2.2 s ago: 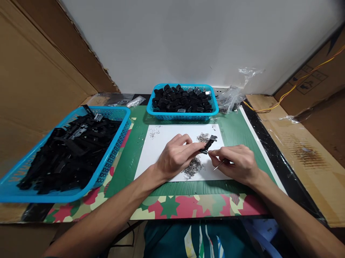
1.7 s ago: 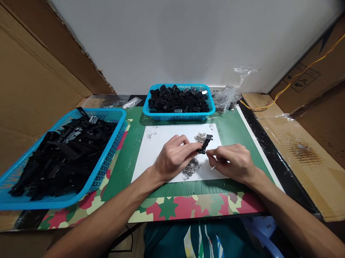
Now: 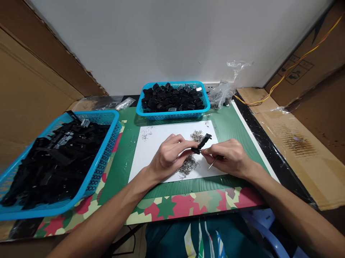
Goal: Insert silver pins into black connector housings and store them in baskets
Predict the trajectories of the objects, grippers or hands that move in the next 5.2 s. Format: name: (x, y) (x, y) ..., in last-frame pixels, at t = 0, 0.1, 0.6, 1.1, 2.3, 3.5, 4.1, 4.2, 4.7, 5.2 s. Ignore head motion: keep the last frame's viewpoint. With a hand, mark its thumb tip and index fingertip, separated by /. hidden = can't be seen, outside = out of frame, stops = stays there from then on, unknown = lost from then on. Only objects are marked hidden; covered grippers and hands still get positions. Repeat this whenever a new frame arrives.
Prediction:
black hinged connector housing: (202, 143) (203, 143) (203, 143) (201, 149) (198, 154) (183, 127) stops
thin metal pick tool: (212, 164) (212, 164) (218, 156) (216, 157) (210, 136) (204, 142) stops
left hand: (192, 149)/(199, 145) (192, 149)/(199, 146) (196, 150)/(199, 146) (202, 155)/(201, 147) (202, 156)/(200, 154) (185, 134)/(180, 133) (188, 137)/(189, 135) stops
right hand: (208, 152)/(206, 159) (207, 153)/(207, 160) (206, 153)/(203, 153) (208, 151)/(206, 153) (203, 143)/(205, 147) (202, 145)/(202, 146) (203, 145)/(201, 148) (203, 145)/(201, 149) (203, 145)/(201, 147) (203, 145)/(200, 146)

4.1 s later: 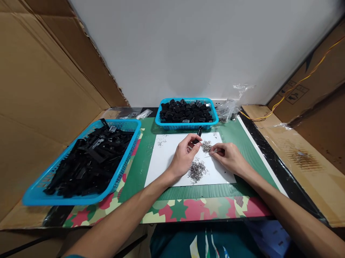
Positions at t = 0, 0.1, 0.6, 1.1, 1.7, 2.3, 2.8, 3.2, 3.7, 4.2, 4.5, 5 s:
black hinged connector housing: (198, 134) (199, 134) (200, 136) (199, 134) (197, 135) (200, 137) (214, 154) (214, 155) (214, 158) stops
thin metal pick tool: (212, 152) (213, 152) (213, 152) (213, 151) (211, 161) (213, 150) (222, 145) (219, 149) stops
left hand: (202, 143)/(202, 142) (202, 143)/(203, 142) (203, 144)/(204, 143) (201, 143)/(203, 143) (199, 144)/(202, 144) (201, 145)/(204, 140) (212, 160)/(214, 156) (214, 162)/(215, 160) (216, 167)/(215, 165) (217, 167)/(214, 167) (218, 168)/(216, 165) (218, 170)/(215, 166)
right hand: (213, 153)/(212, 155) (213, 153)/(212, 156) (213, 152)/(211, 154) (213, 152)/(210, 153) (214, 158)/(209, 159) (213, 151)/(210, 152) (218, 150)/(221, 153) (218, 151)/(220, 155) (219, 153)/(220, 157) (218, 152)/(219, 156) (218, 153)/(219, 157) (219, 153)/(221, 158)

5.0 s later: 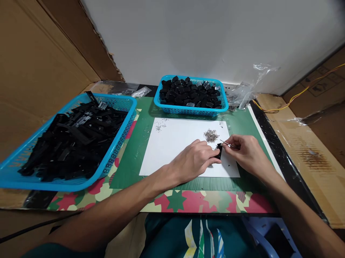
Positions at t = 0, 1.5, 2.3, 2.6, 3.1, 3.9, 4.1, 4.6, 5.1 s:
black hinged connector housing: (218, 151) (218, 151) (215, 145) (217, 146) (216, 144) (218, 146) (218, 147) (215, 146) (216, 145)
thin metal pick tool: (224, 143) (225, 143) (233, 144) (233, 140) (236, 137) (225, 138) (225, 139) (228, 135) (236, 127)
left hand: (221, 163)/(217, 159) (220, 162)/(219, 158) (221, 146)/(222, 149) (221, 146)/(220, 149) (219, 149)/(221, 146) (216, 153)/(221, 148) (216, 153)/(221, 147) (213, 151)/(219, 145) (212, 150)/(218, 144)
right hand: (223, 145)/(224, 150) (223, 146)/(223, 150) (222, 152)/(225, 152) (222, 148)/(223, 150) (225, 145)/(229, 149) (224, 144)/(228, 150) (224, 144)/(229, 151) (229, 138)/(225, 143) (226, 130)/(226, 134)

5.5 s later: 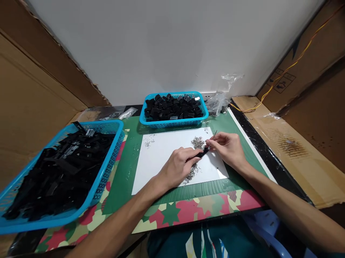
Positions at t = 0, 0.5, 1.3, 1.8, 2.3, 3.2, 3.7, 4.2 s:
black hinged connector housing: (203, 152) (195, 151) (198, 153) (200, 153) (163, 95) hidden hidden hidden
thin metal pick tool: (215, 135) (213, 137) (215, 136) (215, 137) (218, 130) (222, 130) (213, 138) (204, 152)
left hand: (199, 157)/(206, 154) (198, 156)/(203, 157) (193, 156)/(198, 158) (196, 156)/(201, 157) (170, 95)/(171, 94) (110, 118)/(109, 121) (72, 130)/(66, 130) (50, 91)/(62, 104)
right hand: (206, 140)/(211, 144) (201, 148)/(210, 149) (205, 142)/(210, 145) (205, 142)/(210, 146) (212, 133)/(213, 137) (219, 135)/(217, 131) (213, 144)/(209, 141) (203, 153)/(200, 156)

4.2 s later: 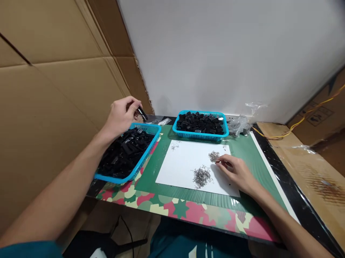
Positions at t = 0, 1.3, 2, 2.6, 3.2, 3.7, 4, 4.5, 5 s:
black hinged connector housing: (141, 113) (204, 153) (206, 156) (210, 153) (214, 155) (214, 156) (213, 156) (220, 157) (219, 162)
thin metal pick tool: (220, 162) (219, 154) (220, 163) (226, 172) (223, 177) (222, 177) (220, 176) (230, 169) (225, 165)
left hand: (141, 102)/(141, 109) (209, 156)/(209, 161) (213, 159)/(209, 165) (213, 164)/(219, 154) (214, 165)/(219, 158) (213, 165)/(219, 160) (212, 166)/(218, 159) (215, 164)/(221, 154) (215, 164)/(217, 160)
right hand: (218, 162)/(216, 165) (216, 161)/(217, 163) (213, 162)/(213, 164) (219, 163)/(215, 161) (219, 165)/(213, 164) (218, 167)/(211, 163) (217, 166)/(210, 163) (229, 159)/(219, 161) (225, 163)/(218, 162)

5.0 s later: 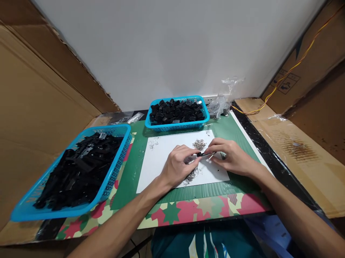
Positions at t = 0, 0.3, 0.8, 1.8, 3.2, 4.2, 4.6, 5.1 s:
black hinged connector housing: (204, 154) (204, 155) (203, 154) (201, 146) (183, 138) (184, 138) (180, 137) (180, 139)
thin metal pick tool: (211, 156) (210, 149) (208, 138) (232, 123) (202, 157) (202, 158) (209, 149) (206, 151)
left hand: (200, 158)/(201, 153) (201, 158)/(202, 154) (202, 158)/(201, 160) (194, 151)/(195, 147) (184, 147)/(187, 147) (186, 147)/(189, 148) (182, 143)/(185, 144) (182, 144)/(185, 145)
right hand: (210, 155)/(203, 155) (214, 145)/(204, 147) (200, 147)/(204, 144) (224, 126)/(222, 125) (200, 161)/(199, 164) (201, 160)/(201, 163) (205, 150)/(207, 153) (205, 152)/(204, 153)

